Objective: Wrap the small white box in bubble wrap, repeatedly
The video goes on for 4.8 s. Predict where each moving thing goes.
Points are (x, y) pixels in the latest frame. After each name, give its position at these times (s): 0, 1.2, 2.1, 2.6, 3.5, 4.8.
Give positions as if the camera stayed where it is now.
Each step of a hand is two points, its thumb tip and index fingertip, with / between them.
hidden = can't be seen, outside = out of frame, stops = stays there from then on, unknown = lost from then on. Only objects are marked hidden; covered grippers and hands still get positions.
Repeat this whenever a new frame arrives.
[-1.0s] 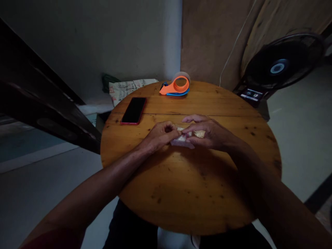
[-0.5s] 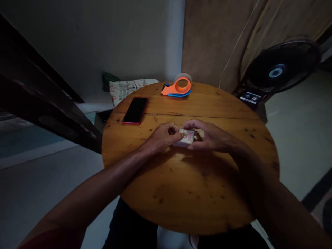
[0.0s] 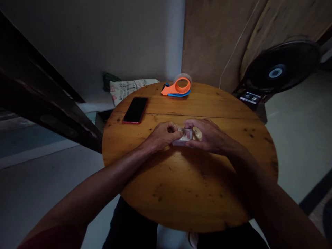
left hand: (182, 134)/(177, 135) (182, 134)/(176, 135) (182, 134)/(176, 135) (178, 132)/(175, 134) (187, 136)/(184, 120) (188, 136)/(187, 122)

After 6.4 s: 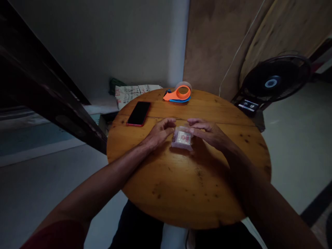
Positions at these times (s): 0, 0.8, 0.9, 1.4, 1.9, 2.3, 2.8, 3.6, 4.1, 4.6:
small white box: (183, 139) (180, 147) (180, 148) (179, 147) (179, 144) (179, 143) (181, 141) (182, 137) stops
bubble wrap sheet: (183, 139) (186, 132) (187, 132) (179, 132) (183, 134) (183, 130) (187, 129) (186, 130) (186, 131) (185, 128)
left hand: (175, 130)/(176, 122) (181, 127)/(182, 123) (182, 130)/(183, 126) (186, 133)/(182, 129) (184, 125)/(180, 124) (176, 116)/(176, 115) (181, 132)/(174, 127) (167, 125)/(165, 122) (172, 128)/(178, 120) (166, 123)/(168, 114)
right hand: (189, 130)/(187, 132) (206, 113)/(198, 110) (208, 111)/(198, 110) (189, 128)/(193, 124) (191, 126)/(191, 129) (197, 121)/(198, 125) (200, 119)/(201, 123) (206, 121)/(208, 119) (204, 120)/(205, 121) (210, 121)/(208, 123)

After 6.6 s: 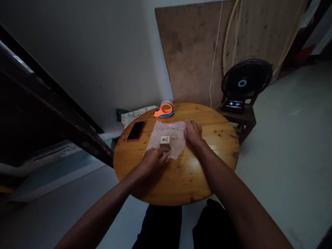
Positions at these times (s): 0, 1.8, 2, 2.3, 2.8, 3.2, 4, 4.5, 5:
small white box: (165, 142) (199, 144) (199, 147) stops
bubble wrap sheet: (168, 138) (164, 142) (164, 142) (164, 142) (164, 142) (164, 142) (160, 146) (158, 148) (158, 147)
right hand: (187, 128)/(186, 122) (195, 144)/(197, 135) unknown

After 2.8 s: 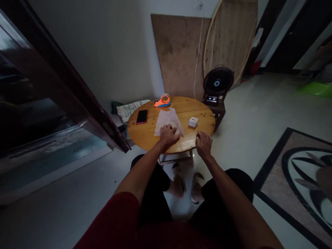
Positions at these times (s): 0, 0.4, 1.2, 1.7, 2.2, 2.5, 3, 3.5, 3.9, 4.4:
small white box: (193, 122) (193, 122) (193, 122) (193, 122) (193, 122) (193, 122) (193, 122) (193, 121) (169, 121) (173, 122)
left hand: (179, 134)/(176, 131) (179, 134)/(177, 131) (180, 135)/(177, 131) (173, 133)/(173, 131) (172, 133)/(170, 127) (172, 132)/(170, 128) (179, 136)/(178, 129) (179, 137)/(178, 130) (178, 137)/(178, 129) (168, 132)/(167, 129)
right hand: (197, 138)/(197, 132) (198, 138)/(196, 133) (184, 134)/(181, 132) (175, 123)/(175, 122) (177, 124)/(177, 122) (177, 123)/(177, 122) (178, 123)/(175, 120) (192, 122)/(194, 121) (168, 122)/(168, 121) (172, 125)/(171, 122)

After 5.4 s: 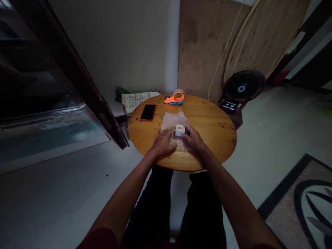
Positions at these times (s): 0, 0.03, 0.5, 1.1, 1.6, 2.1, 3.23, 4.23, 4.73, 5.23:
bubble wrap sheet: (176, 129) (176, 129) (176, 129) (178, 130) (180, 130) (180, 130) (181, 125) (183, 127) (182, 127) (177, 126)
left hand: (175, 144)/(174, 127) (175, 144)/(174, 127) (174, 144)/(174, 127) (171, 148)/(173, 136) (176, 147)/(179, 138) (173, 147)/(175, 146) (181, 129)/(178, 128) (180, 130)/(176, 130) (180, 131)/(179, 127) (170, 129)/(170, 125)
right hand: (182, 135)/(181, 125) (182, 135)/(181, 124) (183, 136)/(181, 124) (185, 133)/(184, 123) (195, 123)/(187, 124) (191, 126)/(187, 123) (190, 128)/(189, 128) (190, 130)/(190, 132) (189, 130)/(188, 125) (180, 134)/(178, 131)

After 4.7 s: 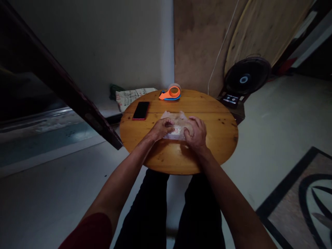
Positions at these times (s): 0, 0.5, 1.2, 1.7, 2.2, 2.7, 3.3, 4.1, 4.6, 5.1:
bubble wrap sheet: (176, 127) (170, 125) (169, 126) (171, 125) (172, 124) (176, 123) (179, 124) stops
left hand: (175, 130)/(174, 125) (164, 128)/(164, 124) (166, 129)/(158, 131) (168, 127)/(165, 129) (168, 130)/(167, 129) (173, 128)/(169, 129) (173, 131)/(175, 130) (173, 134)/(179, 130) stops
right hand: (184, 129)/(183, 123) (175, 134)/(173, 130) (175, 134)/(171, 130) (175, 134)/(171, 130) (175, 134)/(171, 130) (174, 133)/(171, 130) (178, 135)/(177, 122) (189, 128)/(191, 121) (187, 131)/(197, 123) unknown

